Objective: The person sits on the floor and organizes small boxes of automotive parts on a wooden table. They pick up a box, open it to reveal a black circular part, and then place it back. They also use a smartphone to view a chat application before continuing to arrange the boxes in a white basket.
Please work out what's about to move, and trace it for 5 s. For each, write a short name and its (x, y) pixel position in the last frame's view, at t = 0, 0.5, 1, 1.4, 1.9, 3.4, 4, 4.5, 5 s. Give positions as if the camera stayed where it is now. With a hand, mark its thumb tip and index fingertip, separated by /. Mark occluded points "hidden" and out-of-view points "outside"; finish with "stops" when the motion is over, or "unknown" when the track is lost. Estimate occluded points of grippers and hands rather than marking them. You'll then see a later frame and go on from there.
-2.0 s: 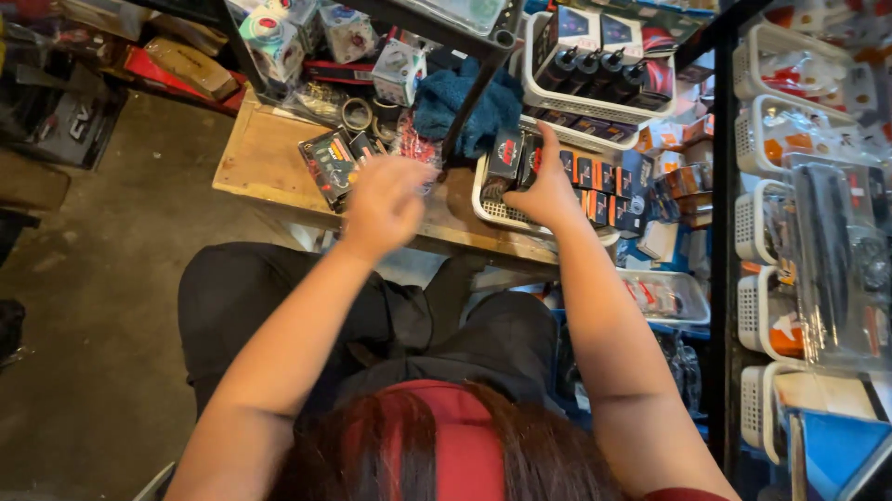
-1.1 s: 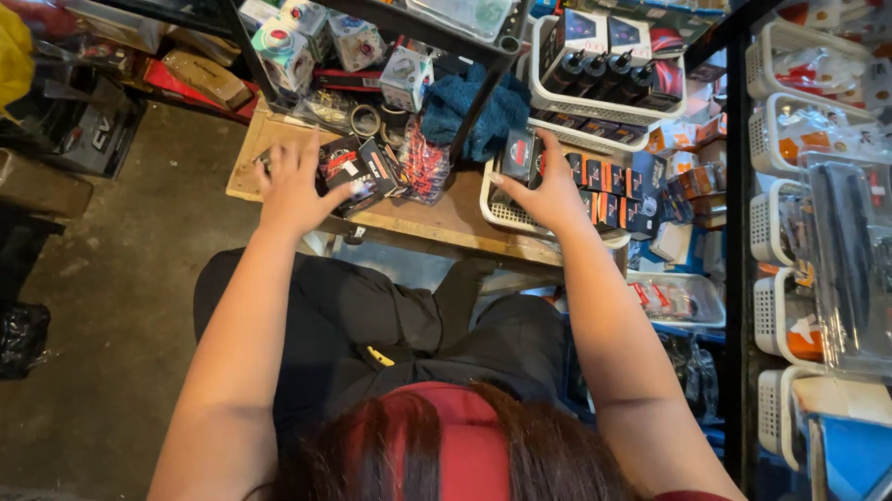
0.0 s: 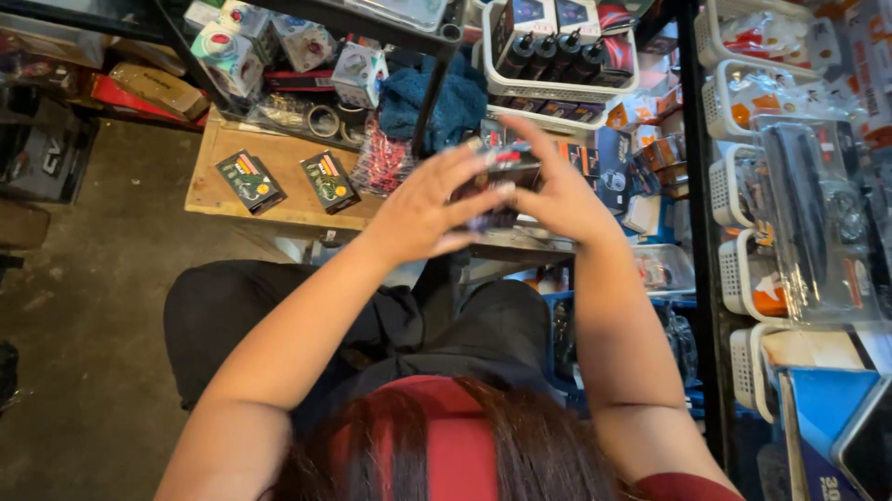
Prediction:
small flat black box with green print and orange stripe: (330, 182) (330, 182) (330, 182) (333, 172) (488, 247) (536, 200) (522, 189) stops
left hand: (481, 234)/(506, 193) (463, 236)/(473, 165) (467, 232)/(455, 172) (370, 204)/(340, 149) (495, 285)/(500, 222) (508, 214)/(547, 162) (508, 198)/(531, 155) (520, 199)/(523, 153) (294, 195)/(296, 178)
right hand: (489, 203)/(501, 120) (474, 203)/(488, 168) (477, 209)/(529, 159) (516, 216)/(553, 182) (507, 256)/(532, 202) (523, 199)/(540, 174) (505, 218)/(523, 174) (544, 212)/(541, 168) (513, 148)/(545, 109)

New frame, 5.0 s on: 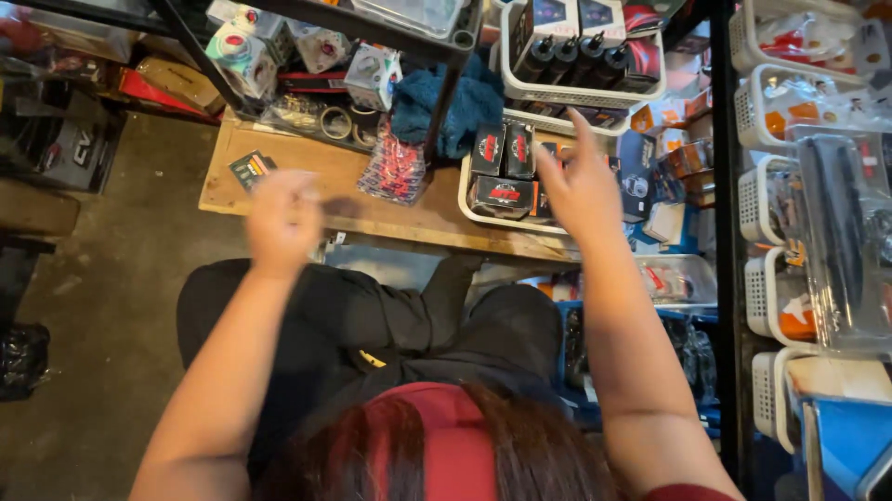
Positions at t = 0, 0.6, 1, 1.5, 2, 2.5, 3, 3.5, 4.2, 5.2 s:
small flat black box with green print and orange stripe: (256, 175) (256, 175) (256, 175) (256, 175) (266, 191) (559, 173) (562, 148) (538, 151) (529, 162) (555, 164)
left hand: (311, 193)/(314, 177) (481, 226)/(455, 164) (488, 228)/(457, 164) (313, 193)/(307, 189) (306, 202)/(242, 168) (565, 223)/(589, 132) (537, 216)/(531, 175) (535, 217)/(536, 160) (512, 195)/(528, 136) (551, 186)/(551, 144)
right hand: (535, 152)/(571, 112) (482, 154)/(531, 80) (480, 151)/(536, 80) (469, 145)/(523, 82) (528, 160)/(552, 115) (597, 144)/(566, 146) (598, 134)/(599, 135) (551, 157)/(557, 134) (547, 169)/(546, 147) (577, 172)/(569, 162)

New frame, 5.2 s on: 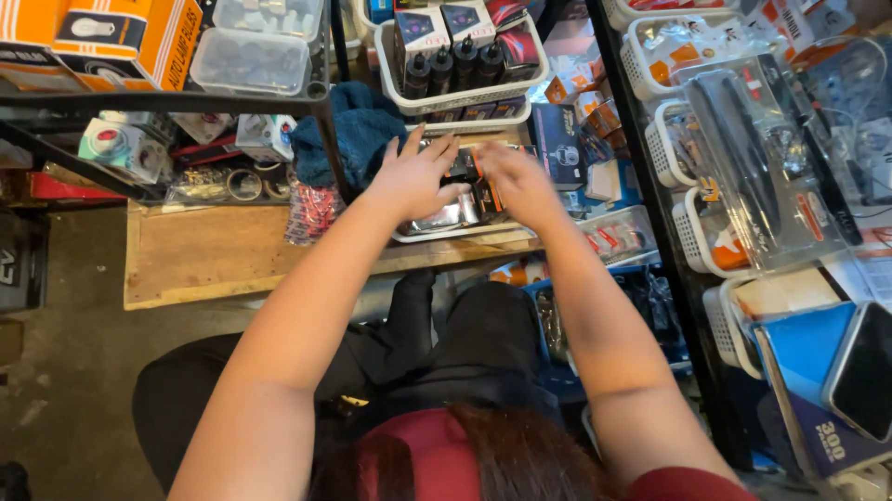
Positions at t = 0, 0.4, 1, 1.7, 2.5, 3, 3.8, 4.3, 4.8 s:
smartphone in a white case: (861, 373) (861, 373) (861, 373) (862, 371) (552, 234) (429, 253) (442, 263) (452, 280) (452, 285)
left hand: (463, 189)/(454, 147) (481, 212)/(452, 146) (468, 196)/(462, 167) (479, 191)/(473, 165) (533, 307)/(523, 243) (328, 292)/(381, 235) (335, 315)/(399, 248) (377, 327)/(414, 265) (390, 321)/(417, 269)
right hand: (484, 168)/(474, 160) (491, 179)/(505, 147) (656, 235)/(684, 195) (826, 369)/outside (522, 280)/(634, 211) (461, 301)/(484, 219) (432, 373)/(471, 241) (459, 317)/(481, 244) (437, 335)/(459, 260)

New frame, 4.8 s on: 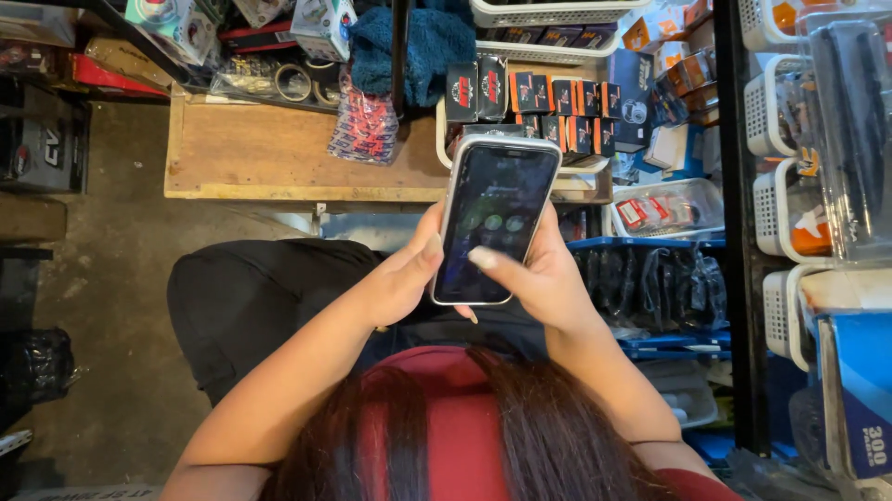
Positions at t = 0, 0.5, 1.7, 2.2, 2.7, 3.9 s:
smartphone in a white case: (493, 220) (497, 219) (592, 182) (626, 181) (633, 182) (680, 182)
left hand: (434, 240)/(465, 192) (477, 259)/(475, 189) (386, 330)/(405, 330) (400, 333)/(432, 325) (401, 302)/(419, 303) (404, 285)/(430, 297)
right hand: (476, 265)/(511, 188) (535, 219)/(527, 176) (595, 198)/(561, 178) (630, 200)/(584, 179) (620, 202)/(589, 178) (647, 245)/(626, 187)

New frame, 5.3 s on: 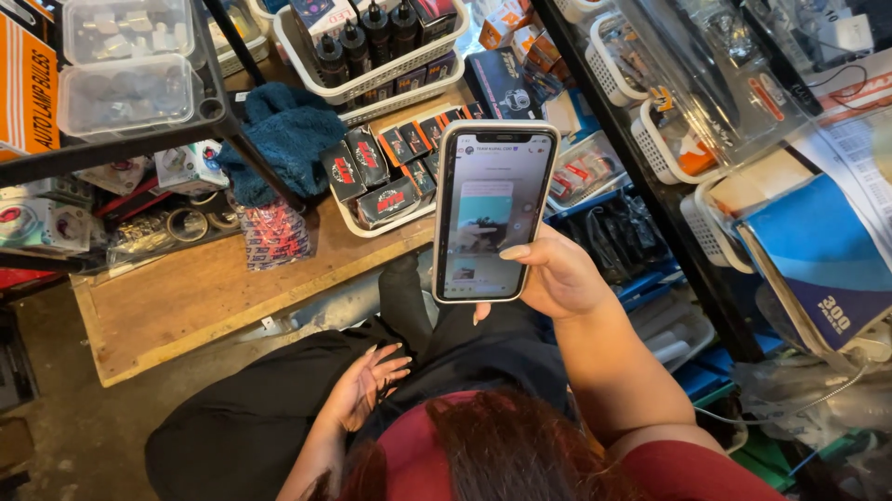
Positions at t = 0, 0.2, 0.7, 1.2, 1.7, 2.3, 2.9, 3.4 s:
right hand: (515, 261)/(478, 218) (515, 259)/(476, 218) (513, 251)/(478, 208) (520, 255)/(476, 214) (516, 234)/(466, 205) (512, 269)/(468, 212) (513, 262)/(472, 214) (514, 260)/(474, 210)

